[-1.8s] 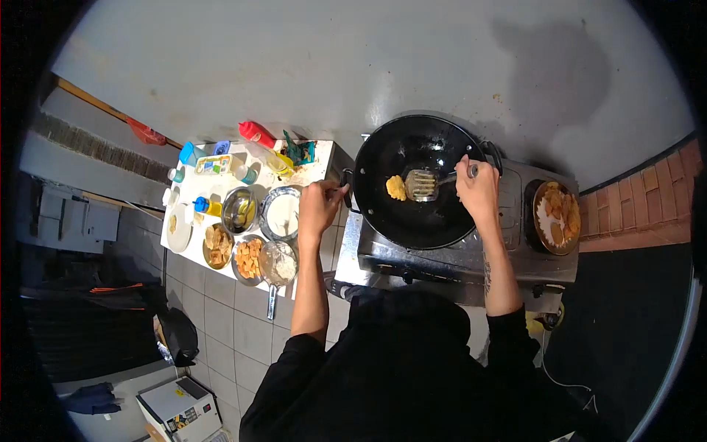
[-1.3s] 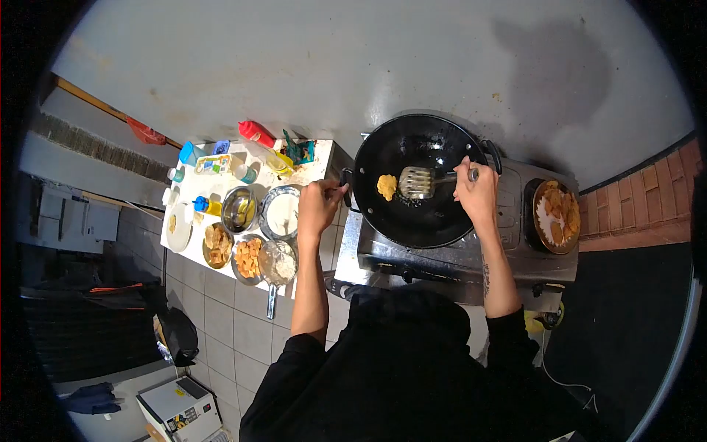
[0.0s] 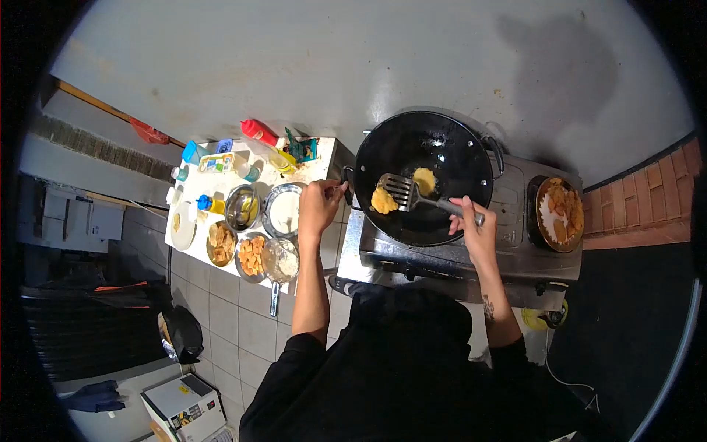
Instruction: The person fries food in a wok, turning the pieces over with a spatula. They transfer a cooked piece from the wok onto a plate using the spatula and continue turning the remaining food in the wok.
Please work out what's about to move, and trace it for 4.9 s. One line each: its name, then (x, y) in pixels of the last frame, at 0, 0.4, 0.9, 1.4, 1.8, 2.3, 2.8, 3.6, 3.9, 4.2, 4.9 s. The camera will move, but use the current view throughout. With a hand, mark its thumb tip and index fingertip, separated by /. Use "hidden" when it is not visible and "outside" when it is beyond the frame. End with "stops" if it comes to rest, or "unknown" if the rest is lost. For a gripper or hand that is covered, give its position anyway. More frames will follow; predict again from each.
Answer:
slotted metal spatula: (428, 202) (443, 224) (441, 240) (437, 249) (439, 251) (434, 237) (433, 238) (431, 258) stops
golden oval fritter: (383, 200) (410, 215) (413, 221) (407, 227) (407, 230) (396, 221) (397, 221) (402, 230) stops
right hand: (465, 197)/(451, 201) (476, 247)/(469, 236) (462, 282)/(462, 262) (460, 290)/(459, 272) (460, 289)/(459, 270) (462, 252)/(454, 244) (457, 259)/(451, 251) (443, 297)/(442, 281) (441, 298)/(441, 282) (441, 300)/(440, 283) (446, 292)/(443, 279)

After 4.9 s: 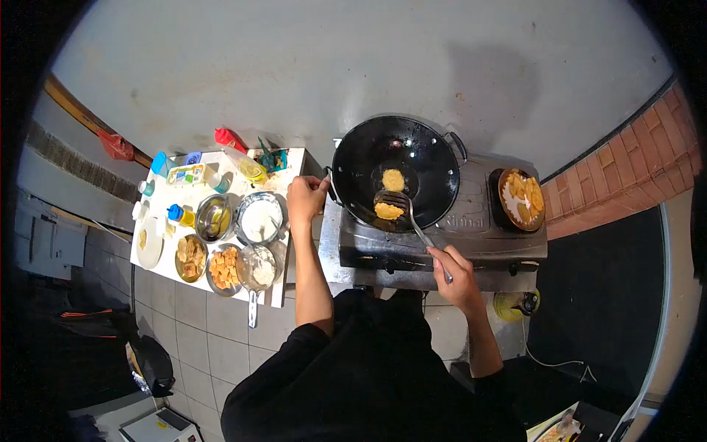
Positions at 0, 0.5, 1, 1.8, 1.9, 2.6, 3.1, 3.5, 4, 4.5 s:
slotted metal spatula: (419, 231) (420, 230) (418, 232) (425, 220) (428, 216) (452, 198) (409, 210) (418, 226) (424, 229) (426, 224)
golden oval fritter: (388, 211) (388, 210) (387, 210) (389, 203) (391, 202) (409, 188) (373, 200) (380, 212) (384, 216) (386, 215)
right hand: (436, 262)/(432, 250) (438, 260)/(434, 248) (434, 264)/(430, 250) (455, 227)/(444, 223) (460, 222)/(448, 218) (483, 203)/(472, 203) (424, 241)/(420, 225) (438, 264)/(434, 246) (444, 270)/(438, 251) (449, 264)/(444, 247)

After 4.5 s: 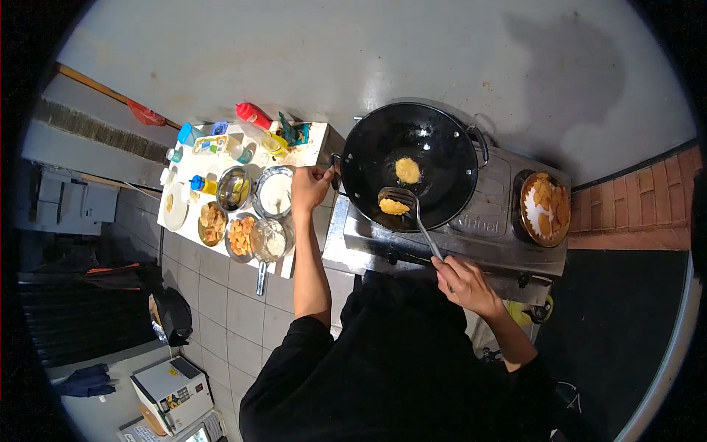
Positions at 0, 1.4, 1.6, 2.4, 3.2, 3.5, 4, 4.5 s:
slotted metal spatula: (423, 230) (583, 233) (586, 228) (605, 225) (462, 171) (430, 164) (427, 162) (418, 185)
golden oval fritter: (393, 207) (557, 204) (557, 203) (556, 211) stops
round yellow fritter: (408, 170) (408, 170) (408, 170) (408, 170) (408, 170) (393, 168) (376, 166) (386, 167)
left hand: (333, 169)/(322, 179) (330, 163)/(322, 169) (330, 164)/(319, 168) (332, 168)/(319, 170) (333, 169)/(328, 174) (328, 166)/(322, 169) (316, 163)/(311, 168) (327, 169)/(321, 174)
right hand: (440, 275)/(436, 258) (597, 259)/(592, 253) (596, 253)/(592, 247) (613, 254)/(609, 247) (472, 161)/(477, 166) (450, 149)/(454, 159) (454, 150)/(457, 158) (447, 174)/(442, 182)

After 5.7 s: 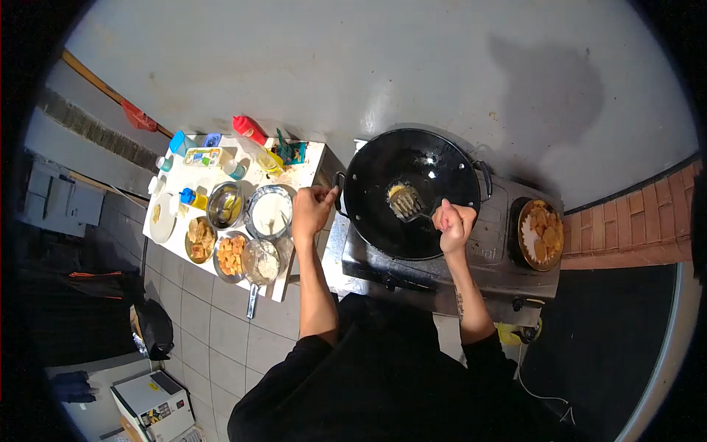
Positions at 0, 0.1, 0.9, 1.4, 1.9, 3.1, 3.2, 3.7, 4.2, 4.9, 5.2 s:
slotted metal spatula: (422, 214) (424, 214) (425, 212) (423, 213) (430, 212) (429, 217) (441, 219) (438, 210) (430, 212) stops
round yellow fritter: (400, 198) (401, 199) (404, 197) (403, 197) (408, 193) (408, 205) (420, 209) (417, 199) (412, 201) stops
left hand: (335, 189)/(326, 195) (335, 188)/(326, 194) (338, 188)/(329, 192) (338, 188)/(330, 195) (336, 182)/(330, 191) (336, 184)/(330, 190) (336, 183)/(328, 186) stops
right hand: (447, 202)/(448, 228) (448, 201)/(450, 227) (448, 200)/(449, 225) (450, 203)/(451, 229) (455, 207)/(457, 233) (454, 205)/(457, 230) (467, 202)/(468, 228) (464, 195)/(461, 222) (444, 204)/(445, 230) (454, 202)/(454, 228) (455, 199)/(454, 225)

